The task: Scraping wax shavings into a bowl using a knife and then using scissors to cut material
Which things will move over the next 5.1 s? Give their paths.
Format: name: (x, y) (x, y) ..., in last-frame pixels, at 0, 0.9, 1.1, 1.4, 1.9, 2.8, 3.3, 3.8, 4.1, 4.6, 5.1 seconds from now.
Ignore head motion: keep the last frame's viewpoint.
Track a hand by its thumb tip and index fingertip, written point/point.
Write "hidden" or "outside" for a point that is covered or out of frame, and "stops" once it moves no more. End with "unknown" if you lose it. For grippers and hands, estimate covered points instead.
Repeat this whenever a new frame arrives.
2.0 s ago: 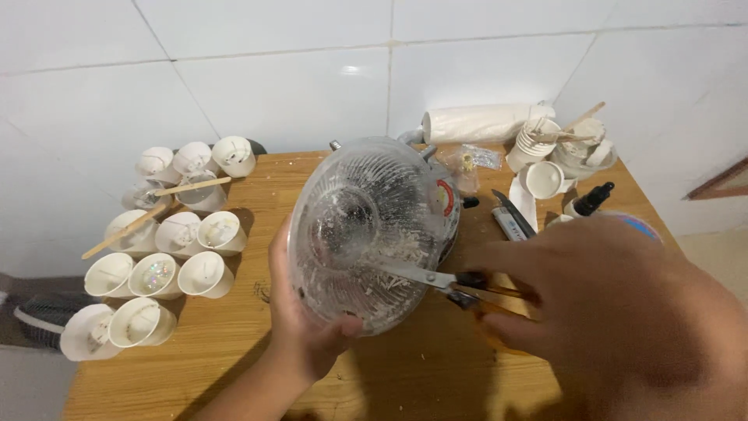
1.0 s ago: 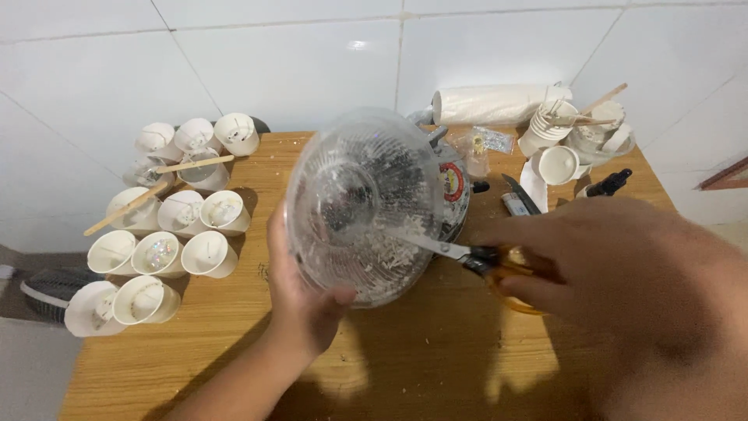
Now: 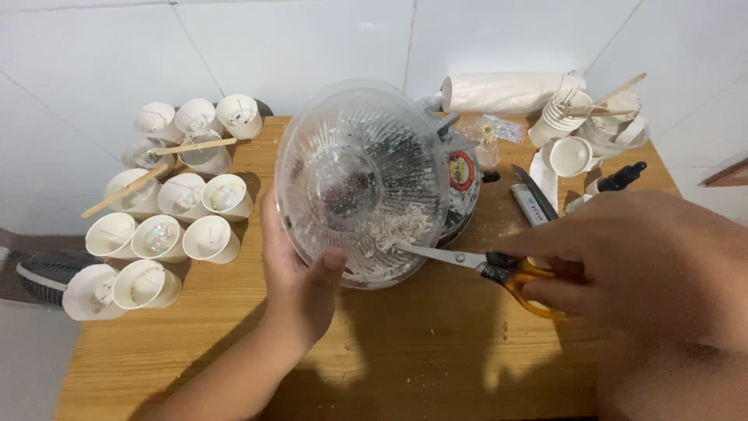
clear ribbed plastic bowl: (361, 184) (369, 188) (368, 188) (373, 191) (377, 196) (370, 190) stops
orange-handled scissors: (491, 265) (497, 274) (506, 269) (486, 285) (498, 269) (507, 271) (501, 265) (492, 266) (504, 259) (503, 259) (507, 249)
left hand: (332, 254)/(300, 162) (341, 262)/(303, 166) (339, 263)/(301, 167) (340, 275)/(304, 171) (340, 273)/(304, 172) (345, 268)/(300, 170) (335, 267)/(300, 171) (337, 272)/(300, 173) (337, 267)/(302, 170) (334, 271)/(305, 172) (329, 267)/(302, 170)
right hand: (529, 281)/(503, 275) (535, 303)/(508, 257) (540, 296)/(524, 277) (517, 318)/(480, 267) (535, 303)/(502, 254) (550, 300)/(511, 272) (539, 299)/(524, 261) (524, 301)/(507, 268) (537, 289)/(531, 269) (542, 294)/(520, 247) (539, 285)/(529, 237)

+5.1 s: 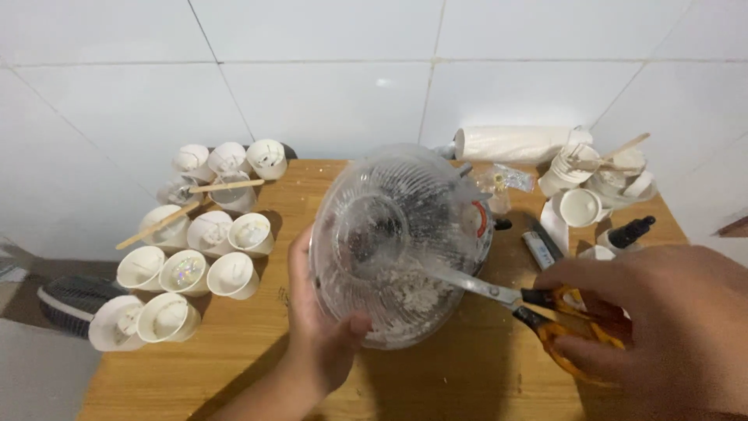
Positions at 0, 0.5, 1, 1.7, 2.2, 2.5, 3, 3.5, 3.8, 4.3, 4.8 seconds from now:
orange-handled scissors: (521, 302) (529, 297) (519, 317) (526, 309) (523, 321) (510, 328) (514, 317) (516, 311) (527, 315) (528, 308) (526, 305)
left hand: (358, 319)/(330, 221) (359, 318)/(327, 221) (367, 315)/(332, 222) (368, 311)/(336, 220) (374, 314)/(339, 222) (373, 315)/(335, 220) (367, 311)/(337, 222) (361, 310)/(335, 224) (366, 312)/(333, 221) (367, 323)/(334, 222) (367, 318)/(336, 223)
right hand: (553, 340)/(542, 291) (566, 336)/(548, 283) (560, 338)/(523, 298) (559, 339)/(533, 303) (568, 348)/(555, 332) (555, 353)/(563, 352) (544, 340)/(533, 314) (547, 339)/(568, 329) (563, 356)/(533, 300) (568, 346)/(531, 290) (554, 344)/(532, 290)

